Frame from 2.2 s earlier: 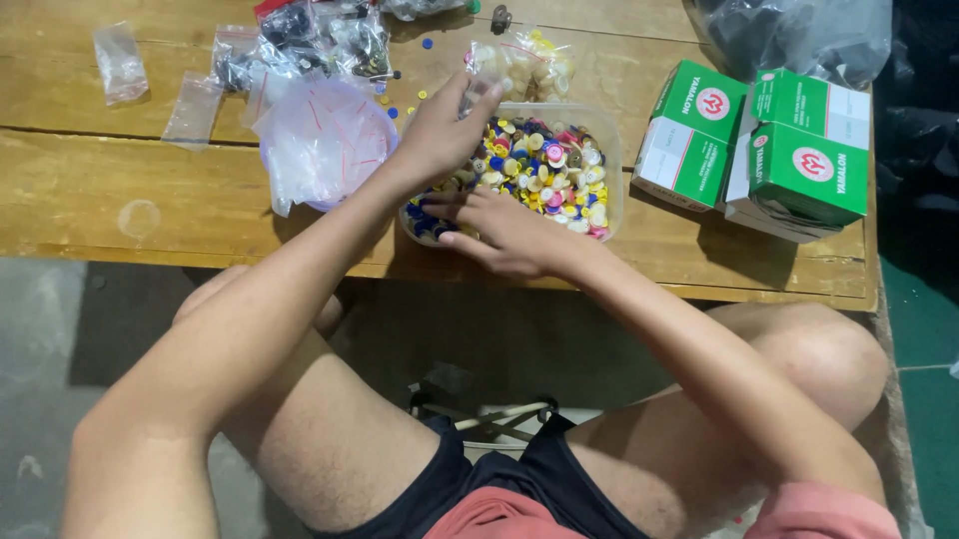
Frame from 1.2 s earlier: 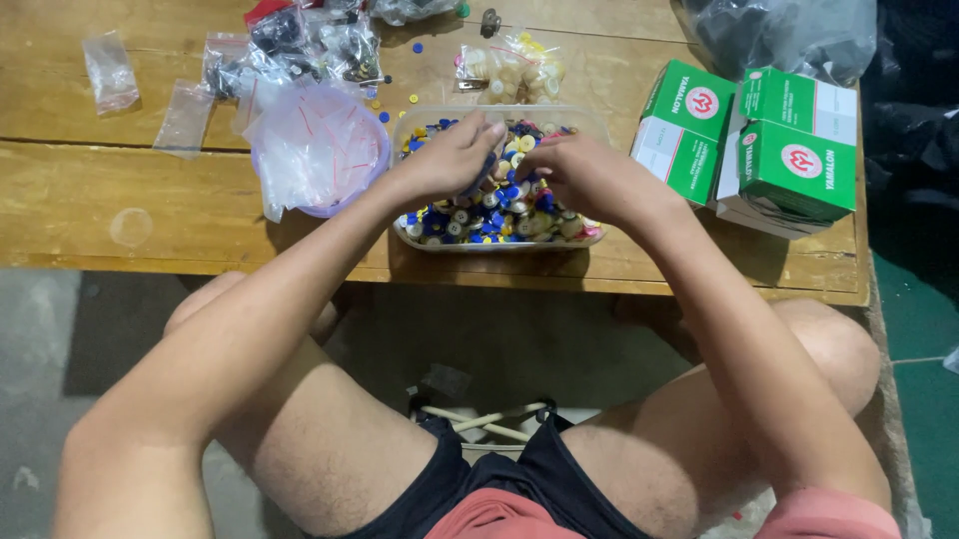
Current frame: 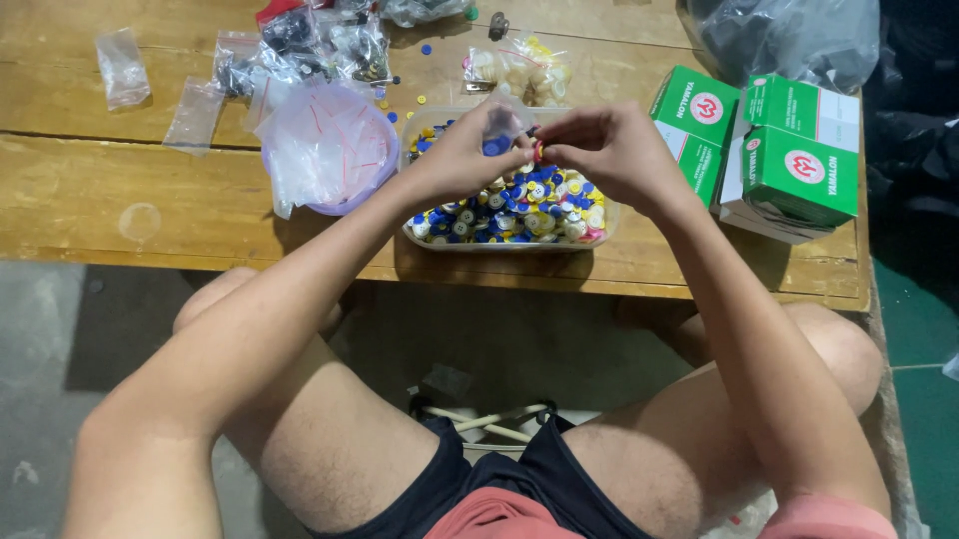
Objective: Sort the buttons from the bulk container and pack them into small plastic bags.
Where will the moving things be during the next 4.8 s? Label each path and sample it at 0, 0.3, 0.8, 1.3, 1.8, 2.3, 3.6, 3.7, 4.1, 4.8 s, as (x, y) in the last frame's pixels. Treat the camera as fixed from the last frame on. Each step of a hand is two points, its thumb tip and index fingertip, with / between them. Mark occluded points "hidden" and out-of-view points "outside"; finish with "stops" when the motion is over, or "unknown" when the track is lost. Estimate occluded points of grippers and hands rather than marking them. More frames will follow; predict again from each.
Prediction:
small clear plastic bag of blue buttons: (501, 132) (501, 130) (511, 136) (512, 146) (504, 167) (525, 144) (515, 103) (514, 105) (501, 101) (499, 161)
blue button: hidden hidden (550, 108) (531, 133) hidden hidden hidden hidden hidden hidden
left hand: (536, 154)/(527, 133) (535, 150)/(525, 130) (540, 148)/(539, 144) (545, 166)/(533, 142) (539, 170)/(552, 155) (552, 185)/(540, 168) (529, 109)/(524, 122) (534, 113)/(527, 124) (537, 100)/(521, 102) (515, 108)/(509, 115)
right hand: (539, 156)/(531, 138) (541, 148)/(533, 131) (559, 112)/(555, 97) (532, 136)/(533, 106) (522, 152)/(522, 145) (552, 116)/(566, 127) (557, 167)/(550, 163) (564, 159)/(552, 151) (549, 194)/(555, 173) (575, 181)/(568, 179)

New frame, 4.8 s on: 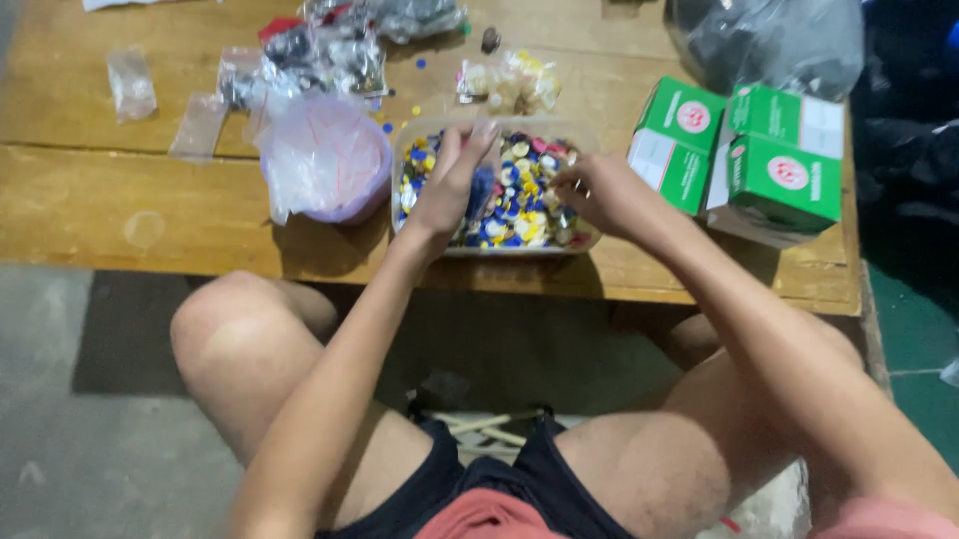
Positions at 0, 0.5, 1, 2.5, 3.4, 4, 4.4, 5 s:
small clear plastic bag of blue buttons: (482, 177) (473, 174) (486, 174) (501, 179) (481, 179) (493, 179) (501, 189) (498, 181)
left hand: (495, 127)/(493, 133) (464, 123)/(494, 133) (489, 136)/(502, 137) (533, 188)/(525, 155) (465, 124)/(493, 134) (471, 132)/(513, 141) (502, 146)/(525, 156) (489, 135)/(522, 141)
right hand: (561, 193)/(555, 191) (570, 218)/(561, 205) (571, 202)/(566, 198) (536, 156)/(519, 159) (570, 212)/(569, 205) (564, 163)/(548, 155) (550, 145)/(542, 146) (559, 135)/(552, 129)

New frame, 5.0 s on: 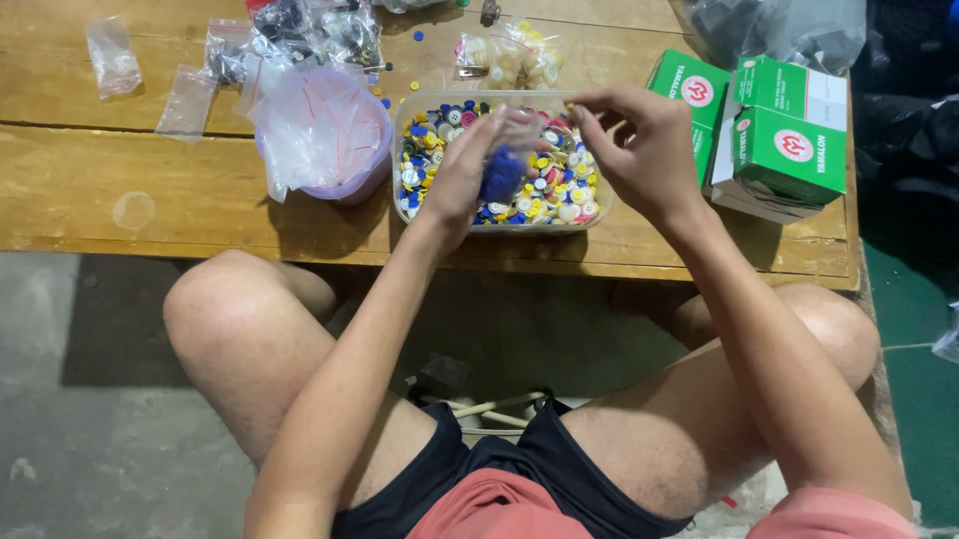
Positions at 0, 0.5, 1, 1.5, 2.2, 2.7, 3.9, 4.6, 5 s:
small clear plastic bag of blue buttons: (508, 160) (493, 155) (499, 146) (518, 154) (488, 142) (491, 144) (495, 149) (509, 153) (506, 154)
left hand: (501, 110)/(533, 118) (508, 123)/(498, 114) (538, 154)/(498, 117) (538, 177)/(536, 139) (505, 110)/(489, 111) (505, 109)/(494, 112) (517, 134)/(513, 135) (533, 165)/(517, 123) (536, 162)/(519, 124)
right hand: (573, 112)/(565, 105) (578, 179)/(573, 170) (570, 137)/(571, 133) (553, 139)/(549, 132) (522, 193)/(529, 185) (517, 198)/(523, 186) (526, 157)/(528, 158) (541, 124)/(543, 124) (539, 132)/(541, 134)

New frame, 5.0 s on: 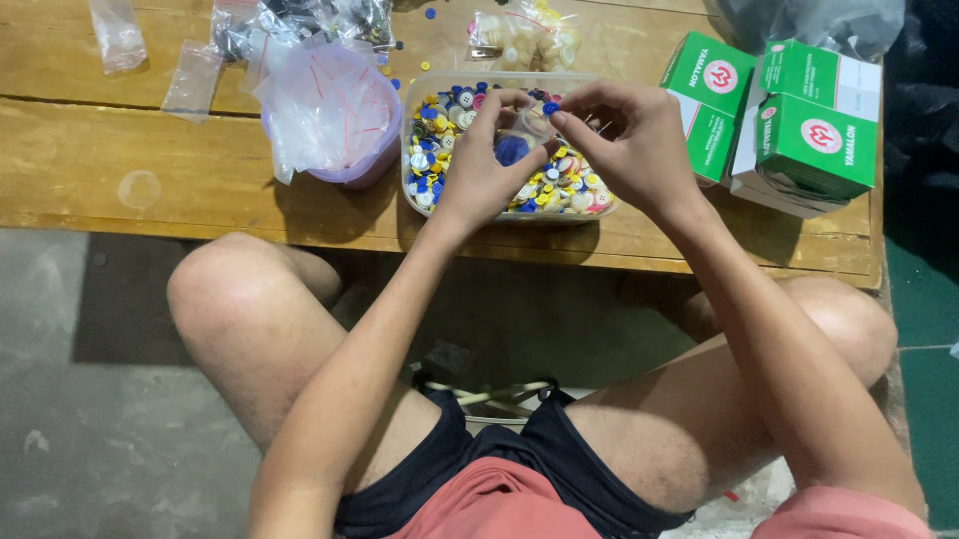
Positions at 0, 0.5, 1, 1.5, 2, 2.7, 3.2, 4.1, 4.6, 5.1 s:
small clear plastic bag of blue buttons: (518, 138) (519, 139) (522, 137) (488, 132) (481, 131) (492, 136) (527, 139) (495, 133) stops
left hand: (549, 147)/(533, 106) (551, 152)/(537, 115) (550, 145)/(545, 109) (480, 74)/(517, 83) (458, 75)/(505, 91) (484, 90)/(508, 101) (564, 147)/(550, 100) (477, 80)/(504, 100) (503, 93)/(503, 98) (509, 100)/(505, 96)
right hand: (554, 115)/(556, 117) (555, 116)/(556, 118) (566, 101)/(548, 95) (525, 186)/(519, 167) (533, 158)/(529, 158) (530, 133)/(527, 135) (569, 100)/(570, 99) (549, 173)/(544, 159) (555, 151)/(565, 157) (554, 145)/(544, 143)

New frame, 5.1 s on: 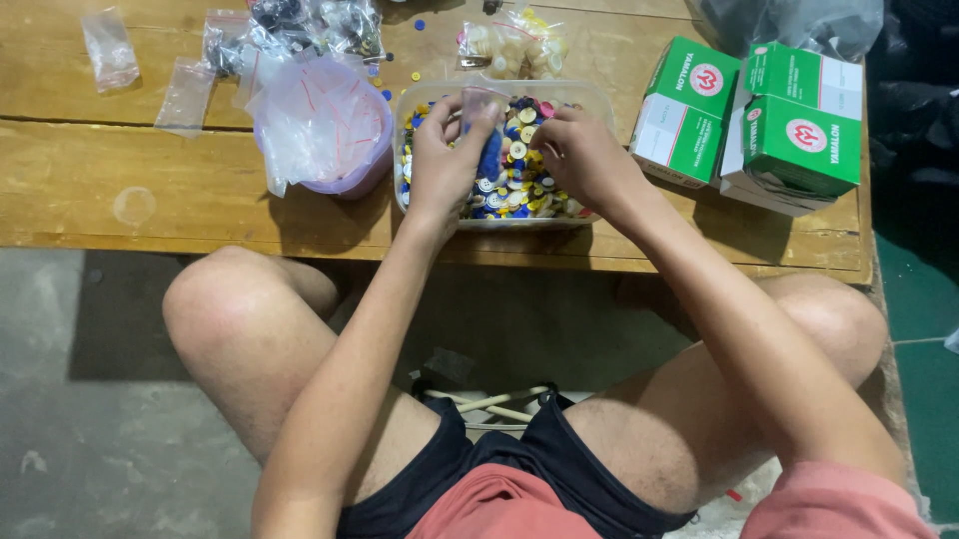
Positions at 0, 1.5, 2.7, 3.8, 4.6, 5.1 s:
small clear plastic bag of blue buttons: (485, 139) (486, 128) (514, 144) (504, 134) (512, 146) (490, 135)
left hand: (496, 105)/(493, 101) (516, 128)/(486, 106) (541, 156)/(524, 122) (535, 133)/(521, 104) (542, 158)/(526, 122) (513, 115)/(485, 101)
right hand: (544, 148)/(533, 147) (535, 127)/(528, 112) (540, 111)/(537, 105) (559, 140)/(555, 133) (538, 116)/(536, 120) (555, 90)/(538, 84)

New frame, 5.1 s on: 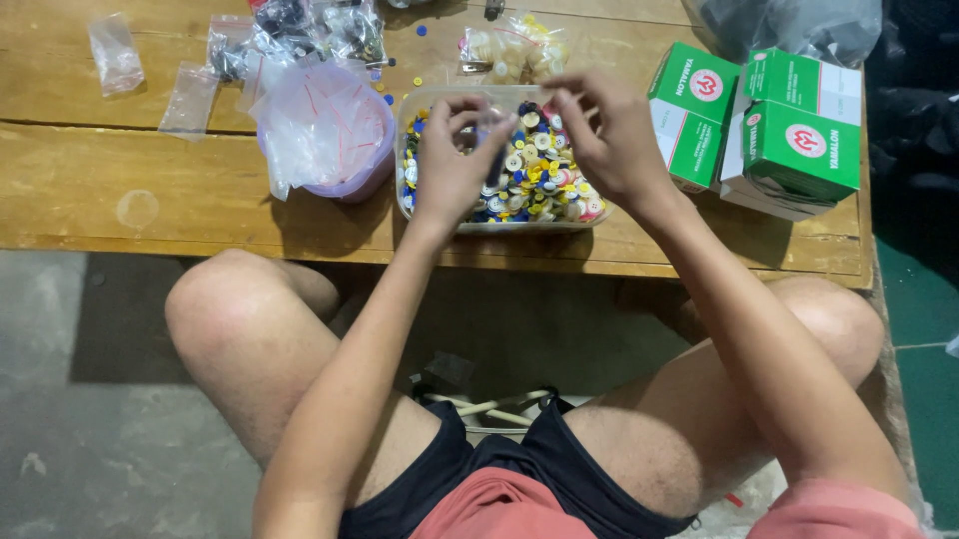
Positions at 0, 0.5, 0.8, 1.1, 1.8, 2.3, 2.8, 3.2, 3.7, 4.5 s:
small clear plastic bag of blue buttons: (491, 139) (477, 131) (481, 133) (486, 137) (488, 138) (488, 139) (494, 139) (508, 149) (509, 147) (488, 152)
left hand: (514, 120)/(486, 105) (457, 88)/(487, 91) (471, 93)/(489, 106) (476, 98)/(492, 104) (478, 95)/(497, 106) (478, 96)/(496, 109) (493, 105)/(503, 110) (539, 152)/(526, 127) (531, 148)/(529, 124) (476, 129)/(482, 143)
right hand: (556, 95)/(539, 89) (509, 193)/(502, 183) (538, 167)/(530, 162) (556, 155)/(543, 152) (538, 149)/(528, 144) (524, 166)/(531, 171) (546, 133)/(540, 135) (538, 129)/(529, 121) (544, 116)/(534, 88) (514, 190)/(507, 182)

